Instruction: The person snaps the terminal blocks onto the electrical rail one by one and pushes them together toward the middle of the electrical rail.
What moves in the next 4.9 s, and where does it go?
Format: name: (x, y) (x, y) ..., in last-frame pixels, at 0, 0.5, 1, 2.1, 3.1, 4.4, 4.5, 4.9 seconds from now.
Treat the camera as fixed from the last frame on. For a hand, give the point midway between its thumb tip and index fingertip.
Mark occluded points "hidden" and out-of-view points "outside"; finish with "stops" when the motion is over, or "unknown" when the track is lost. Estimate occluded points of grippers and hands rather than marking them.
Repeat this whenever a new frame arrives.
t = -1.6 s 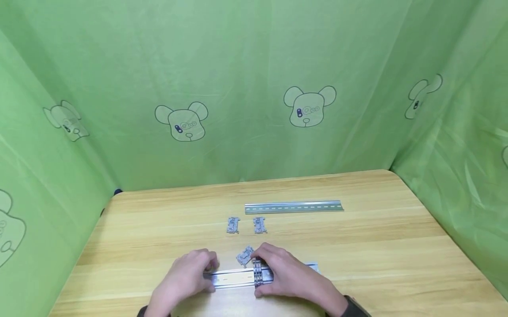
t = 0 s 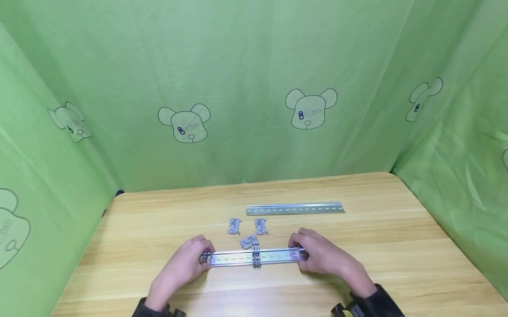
slotted metal DIN rail: (295, 209) (295, 209) (295, 209) (290, 210) (279, 207) (261, 280) (261, 283) (263, 287)
left hand: (226, 260) (226, 256) (226, 253) (269, 208) (253, 207) (227, 283) (229, 286) (230, 287)
right hand: (307, 255) (305, 248) (306, 242) (333, 210) (324, 210) (318, 274) (319, 277) (319, 282)

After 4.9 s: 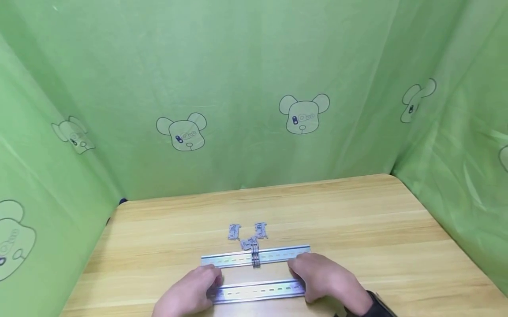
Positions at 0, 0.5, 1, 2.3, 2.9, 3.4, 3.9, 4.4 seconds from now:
gray terminal block: (261, 230) (261, 230) (261, 230) (268, 226) (306, 245) (321, 269) (325, 277) (324, 278)
right hand: (317, 285) (315, 284) (285, 234) (278, 226) (315, 243) (335, 268) (339, 274) (338, 276)

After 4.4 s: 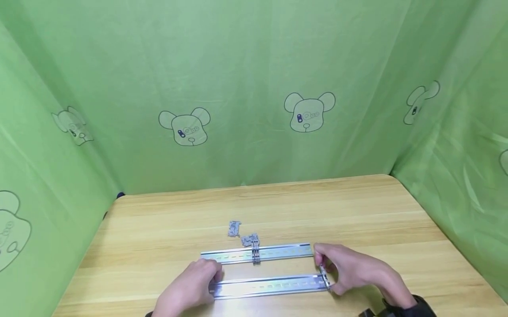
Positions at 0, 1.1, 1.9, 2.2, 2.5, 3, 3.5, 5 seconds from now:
gray terminal block: (325, 277) (327, 278) (324, 278) (322, 278) (319, 280) (317, 281) (300, 281) (260, 287)
right hand: (338, 276) (340, 277) (337, 277) (335, 278) (331, 280) (329, 280) (314, 281) (272, 286)

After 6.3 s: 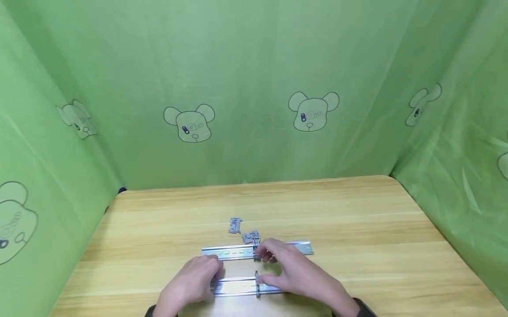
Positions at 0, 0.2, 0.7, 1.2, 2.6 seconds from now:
gray terminal block: (250, 237) (250, 237) (250, 237) (247, 239) (272, 223)
right hand: (268, 266) (268, 244) (261, 230) (257, 235) (281, 222)

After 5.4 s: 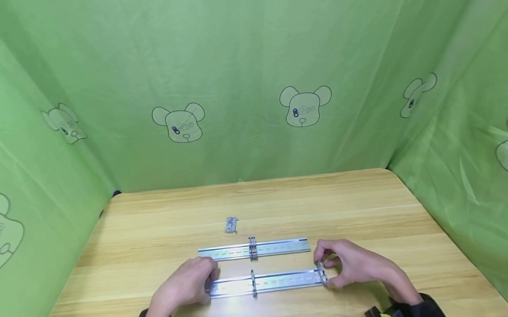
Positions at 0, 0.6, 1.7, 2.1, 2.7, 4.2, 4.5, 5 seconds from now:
gray terminal block: (321, 273) (321, 274) (301, 276) (289, 277) (271, 279) (259, 281) stops
right hand: (335, 273) (335, 273) (313, 275) (301, 276) (283, 278) (259, 249) (243, 223) (241, 226)

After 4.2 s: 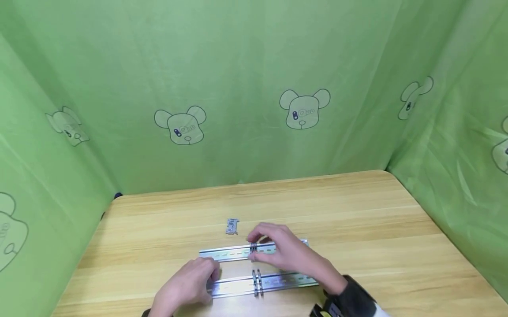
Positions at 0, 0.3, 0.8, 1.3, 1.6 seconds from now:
right hand: (260, 249) (244, 223) (241, 227) (244, 232) (245, 223)

